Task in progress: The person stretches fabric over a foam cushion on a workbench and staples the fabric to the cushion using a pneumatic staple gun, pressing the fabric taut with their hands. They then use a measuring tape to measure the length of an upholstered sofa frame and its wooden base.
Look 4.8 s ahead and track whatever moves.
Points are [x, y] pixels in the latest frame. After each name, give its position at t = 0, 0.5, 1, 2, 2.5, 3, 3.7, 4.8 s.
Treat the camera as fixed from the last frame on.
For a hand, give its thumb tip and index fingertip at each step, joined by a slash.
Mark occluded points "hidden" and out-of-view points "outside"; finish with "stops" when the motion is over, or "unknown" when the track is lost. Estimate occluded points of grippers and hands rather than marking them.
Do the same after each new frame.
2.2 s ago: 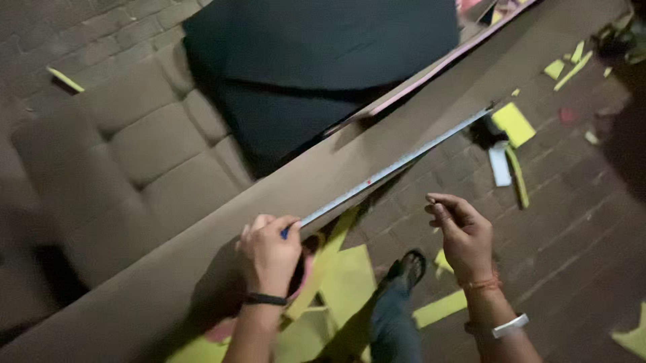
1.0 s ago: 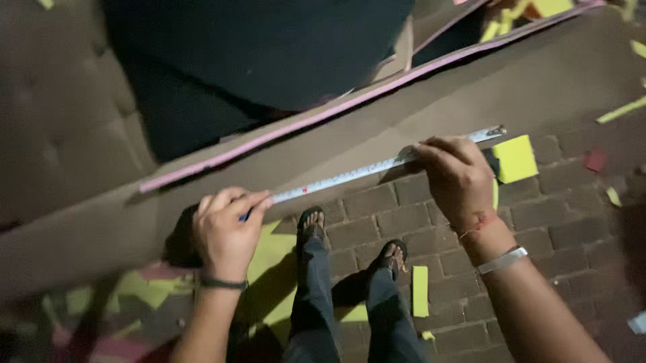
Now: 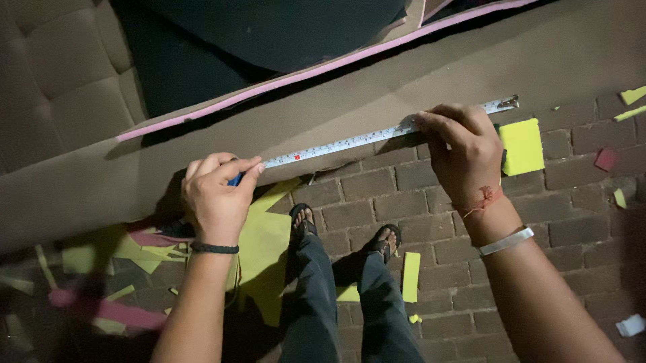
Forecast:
tape measure: [363, 140] [369, 141] [366, 138] [380, 124] [364, 125] [349, 130] [355, 128] [281, 114]
small marking chalk: hidden [535, 102] [523, 96] [359, 120] [286, 131] [270, 161] hidden hidden
left hand: [260, 167]/[254, 160] [260, 169]/[252, 164] [258, 169]/[250, 161] [270, 157]/[264, 151] [234, 163]/[228, 160] [233, 165]/[226, 162] [238, 164]/[231, 162] [264, 209]/[258, 203]
right hand: [424, 127]/[420, 115] [540, 111]/[546, 105] [529, 102]/[538, 92] [302, 166]/[303, 153] [298, 139]/[296, 128] [276, 171]/[278, 162] [298, 201]/[299, 192] [289, 104]/[269, 100]

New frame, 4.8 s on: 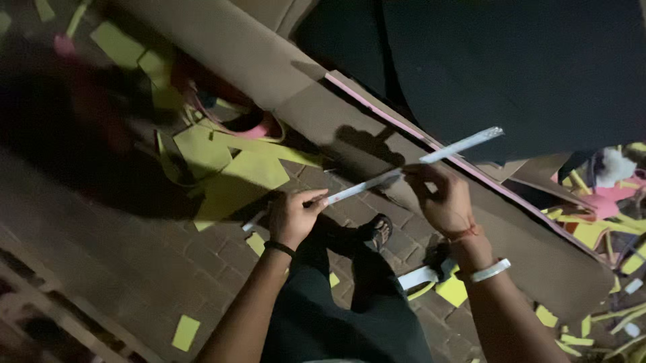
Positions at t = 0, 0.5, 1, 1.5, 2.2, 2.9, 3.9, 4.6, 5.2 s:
tape measure: [394, 174] [347, 173] [358, 131] [308, 12] [393, 117] [397, 105] [387, 110] [394, 108] [396, 109]
black fabric sheets: [500, 76] [483, 76] [507, 39] outside outside stops
brown fabric panel with pink foam backing: [464, 166] [481, 129] outside outside [512, 70] stops
left hand: [326, 200]/[324, 192] [303, 209]/[301, 206] [317, 188]/[322, 188] [279, 88]/[285, 95] [344, 161]/[345, 163] [352, 162]/[349, 161] [347, 159]/[345, 160] [357, 157]/[353, 156] [360, 157]/[357, 156]
right hand: [407, 180]/[399, 167] [438, 123]/[426, 111] [469, 129]/[464, 117] unknown

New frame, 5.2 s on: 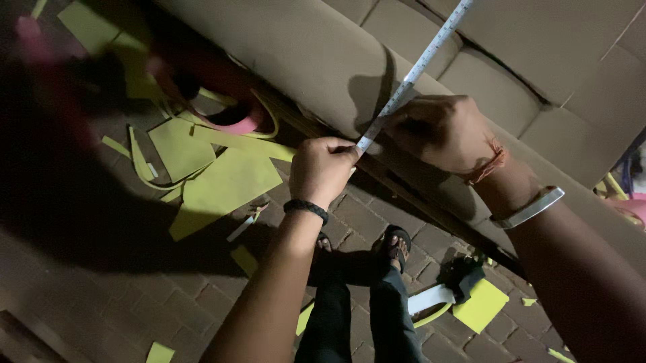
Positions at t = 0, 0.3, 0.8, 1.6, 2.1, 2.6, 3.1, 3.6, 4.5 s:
tape measure: [407, 83] [408, 82] [351, 94] [355, 112] [396, 133] outside outside outside outside
small marking chalk: hidden hidden hidden hidden hidden [500, 359] outside [505, 355] [511, 362]
left hand: [360, 148]/[355, 147] [360, 147]/[354, 148] [323, 170]/[324, 169] [321, 204]/[323, 203] [328, 202]/[323, 199] [539, 278]/[532, 277] [537, 324]/[533, 322] [539, 316]/[540, 319] [535, 319]/[541, 320]
right hand: [395, 134]/[387, 124] [396, 134]/[387, 124] [393, 135]/[385, 123] [412, 166]/[409, 150] [416, 183]/[412, 181] outside/[501, 358] outside [500, 360]/[512, 360] outside

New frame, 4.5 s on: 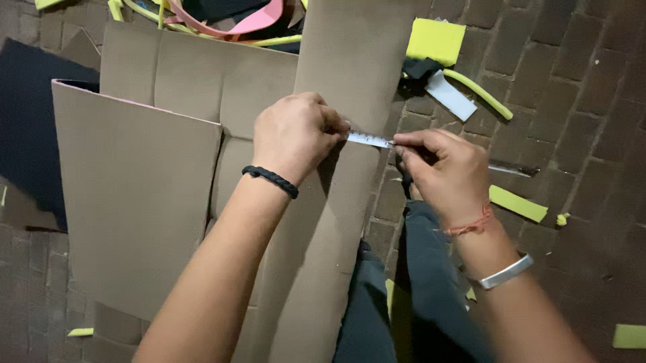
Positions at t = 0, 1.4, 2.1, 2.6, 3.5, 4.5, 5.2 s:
tape measure: [399, 146] [439, 122] [356, 158] [301, 278] outside outside outside
small marking chalk: [393, 144] [370, 136] [422, 194] [388, 327] hidden hidden hidden
left hand: [341, 135]/[340, 126] [349, 123]/[350, 115] [272, 202]/[272, 192] [230, 328]/[228, 315] outside outside outside
right hand: [403, 151]/[398, 136] [374, 140]/[377, 133] [434, 207]/[426, 195] [408, 345]/[398, 325] outside outside outside

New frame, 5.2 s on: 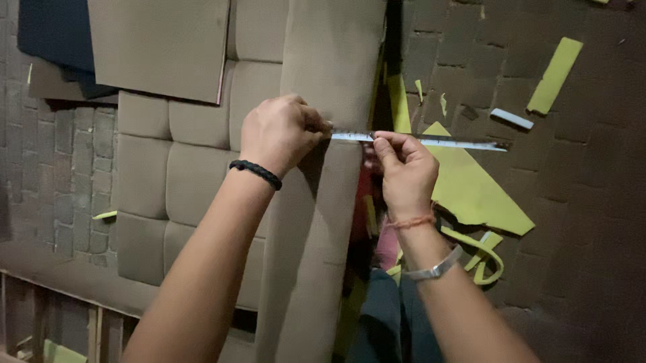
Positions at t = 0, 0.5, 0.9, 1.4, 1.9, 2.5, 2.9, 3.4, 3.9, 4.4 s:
tape measure: [409, 140] [418, 139] [420, 138] [415, 161] [378, 294] [384, 333] [381, 337] [383, 337] [385, 344] [385, 350]
small marking chalk: hidden [348, 143] [349, 143] [396, 189] hidden hidden hidden hidden hidden [325, 354]
left hand: [323, 134]/[322, 127] [330, 130]/[325, 122] [335, 127]/[332, 119] [315, 160]/[316, 154] [300, 293]/[301, 283] [309, 321]/[310, 313] [306, 319]/[307, 309] [306, 323]/[308, 315] stops
right hand: [378, 138]/[374, 134] [354, 141]/[355, 135] [352, 147]/[352, 138] [404, 196]/[396, 190] [366, 301]/[360, 292] [352, 317]/[347, 310] [355, 328]/[351, 320] [358, 324]/[355, 316] [355, 332]/[352, 325] [331, 359]/[334, 352]

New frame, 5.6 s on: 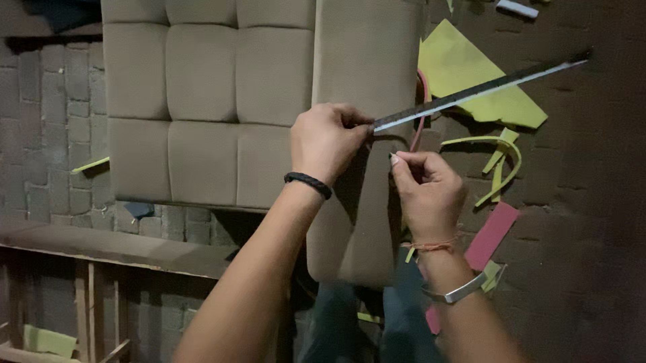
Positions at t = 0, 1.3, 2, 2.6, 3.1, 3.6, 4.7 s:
tape measure: [472, 93] outside outside outside outside outside outside
left hand: [368, 126]/[366, 120] outside outside outside outside outside outside
right hand: [396, 159]/[397, 156] [247, 312]/[238, 308] [185, 353]/[191, 339] unknown

